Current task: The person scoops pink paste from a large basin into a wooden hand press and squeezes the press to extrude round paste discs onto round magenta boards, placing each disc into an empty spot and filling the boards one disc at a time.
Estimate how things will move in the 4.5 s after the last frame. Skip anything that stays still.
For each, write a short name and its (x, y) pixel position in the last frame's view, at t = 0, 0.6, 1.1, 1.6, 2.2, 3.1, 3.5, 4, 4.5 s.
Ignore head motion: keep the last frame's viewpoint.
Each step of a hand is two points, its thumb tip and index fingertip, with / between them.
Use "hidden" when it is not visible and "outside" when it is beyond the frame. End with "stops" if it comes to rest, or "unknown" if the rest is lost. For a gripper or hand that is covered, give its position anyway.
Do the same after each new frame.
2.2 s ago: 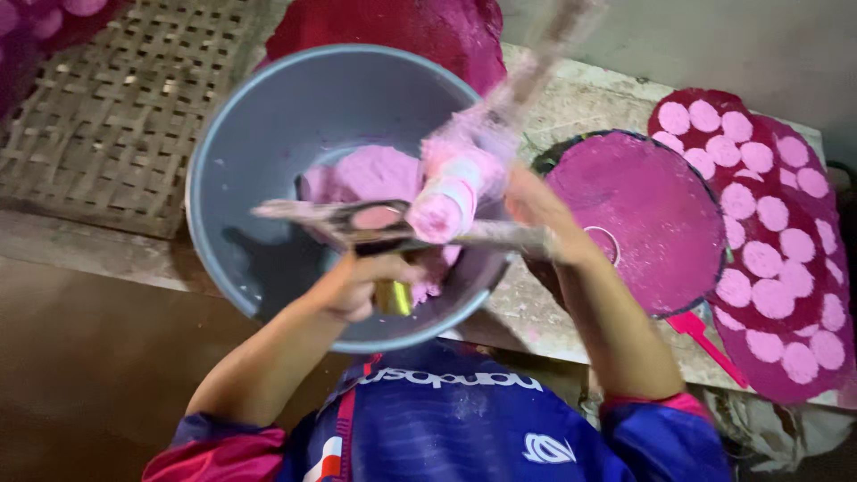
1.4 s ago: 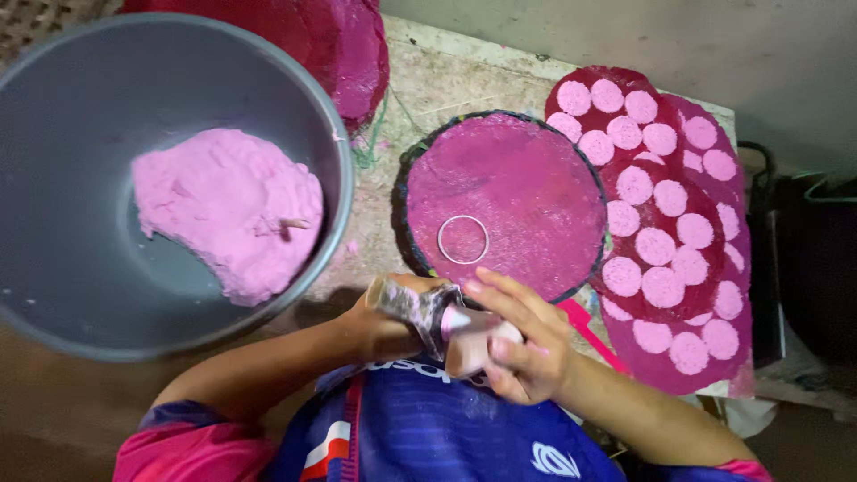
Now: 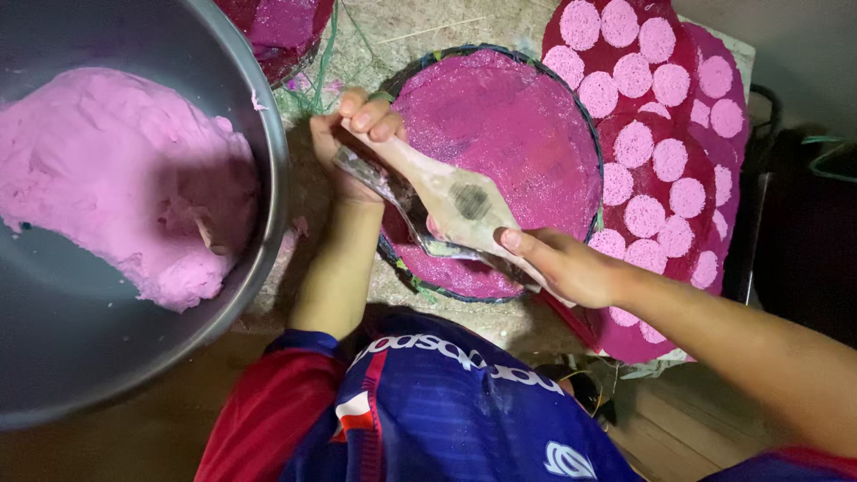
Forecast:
wooden hand press: (453, 212) (456, 198) (466, 196) (478, 204) (642, 237) (592, 243) (482, 208) (455, 199) (433, 188)
white ring mold: (435, 226) (435, 226) (435, 226) (435, 226) (434, 174) (432, 211) (428, 213) stops
left hand: (318, 113)/(342, 115) (347, 78)/(367, 90) (366, 84)/(384, 93) (377, 102)/(406, 84) (427, 208)/(404, 118) (428, 237)/(425, 205) (348, 95)/(394, 118) (342, 110)/(365, 132) (319, 88)/(342, 116)
right hand: (509, 235)/(504, 273) (501, 227)/(498, 246) (514, 224)/(512, 252) (537, 260)/(498, 212) (669, 319)/(606, 234) (621, 307)/(565, 257) (529, 227)/(522, 269) (496, 223)/(506, 240) (468, 215)/(473, 218)

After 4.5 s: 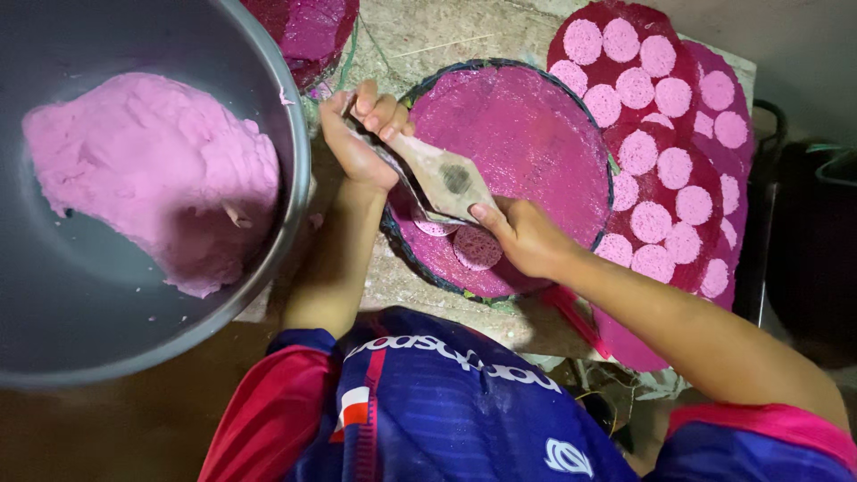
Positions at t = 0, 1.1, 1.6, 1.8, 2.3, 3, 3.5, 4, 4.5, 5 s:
wooden hand press: (442, 182) (541, 183) (589, 216) (474, 306) (324, 440) outside outside outside outside (28, 241)
white ring mold: (434, 212) (436, 208) (455, 143) stops
thin paste-scooping stick: (234, 214) (234, 214) (234, 214) (234, 214) (234, 214) (234, 214) (183, 206) (155, 252) (118, 311) outside
left hand: (339, 88)/(359, 113) (435, 241)/(431, 163) (489, 214)/(495, 107) (459, 336)/(511, 261) (252, 437)/(300, 376) (29, 314)/(61, 318) outside outside outside (68, 252)/(66, 194)
right hand: (475, 208)/(480, 215) (576, 239)/(537, 220) (574, 282)/(554, 267) (522, 342)/(540, 302) outside/(394, 442) (64, 157)/outside (252, 210)/(268, 207) (115, 223)/(123, 219) (167, 303)/(169, 298) (74, 293)/(59, 250)

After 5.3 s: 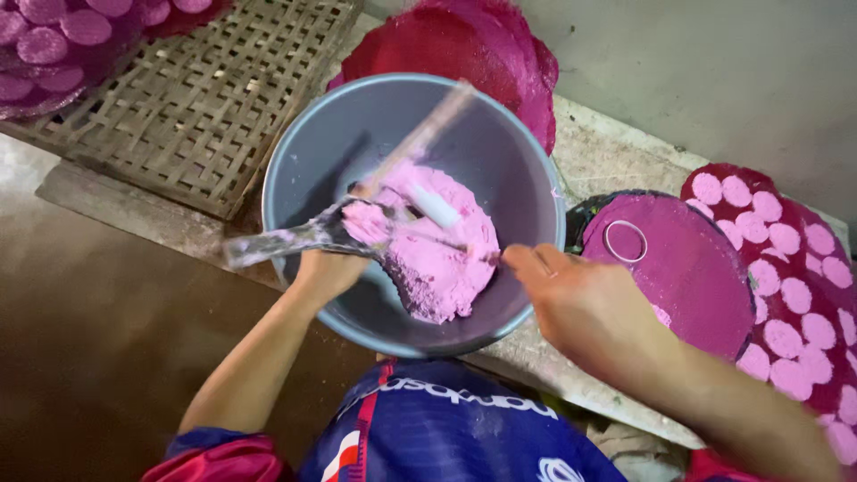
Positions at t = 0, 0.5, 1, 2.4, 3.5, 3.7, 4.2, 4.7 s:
wooden hand press: (359, 218) (373, 196) (411, 237) (349, 193) (527, 238) (641, 304) (683, 385) (699, 332)
thin paste-scooping stick: (442, 241) (446, 225) (443, 245) (439, 229) hidden hidden (482, 245) (482, 245)
left hand: (382, 237)/(381, 224) (390, 218)/(368, 179) (416, 239)/(402, 189) (371, 216)/(373, 191) (499, 299)/(508, 294) (572, 338)/(582, 310) (639, 389)/(652, 374) (667, 330)/(681, 294)
right hand: (519, 283)/(492, 250) (459, 259)/(453, 228) (474, 268)/(462, 260) (504, 270)/(493, 240) (640, 243)/(575, 179) (798, 280)/(738, 201) (750, 421)/(782, 399) (715, 423)/(672, 376)

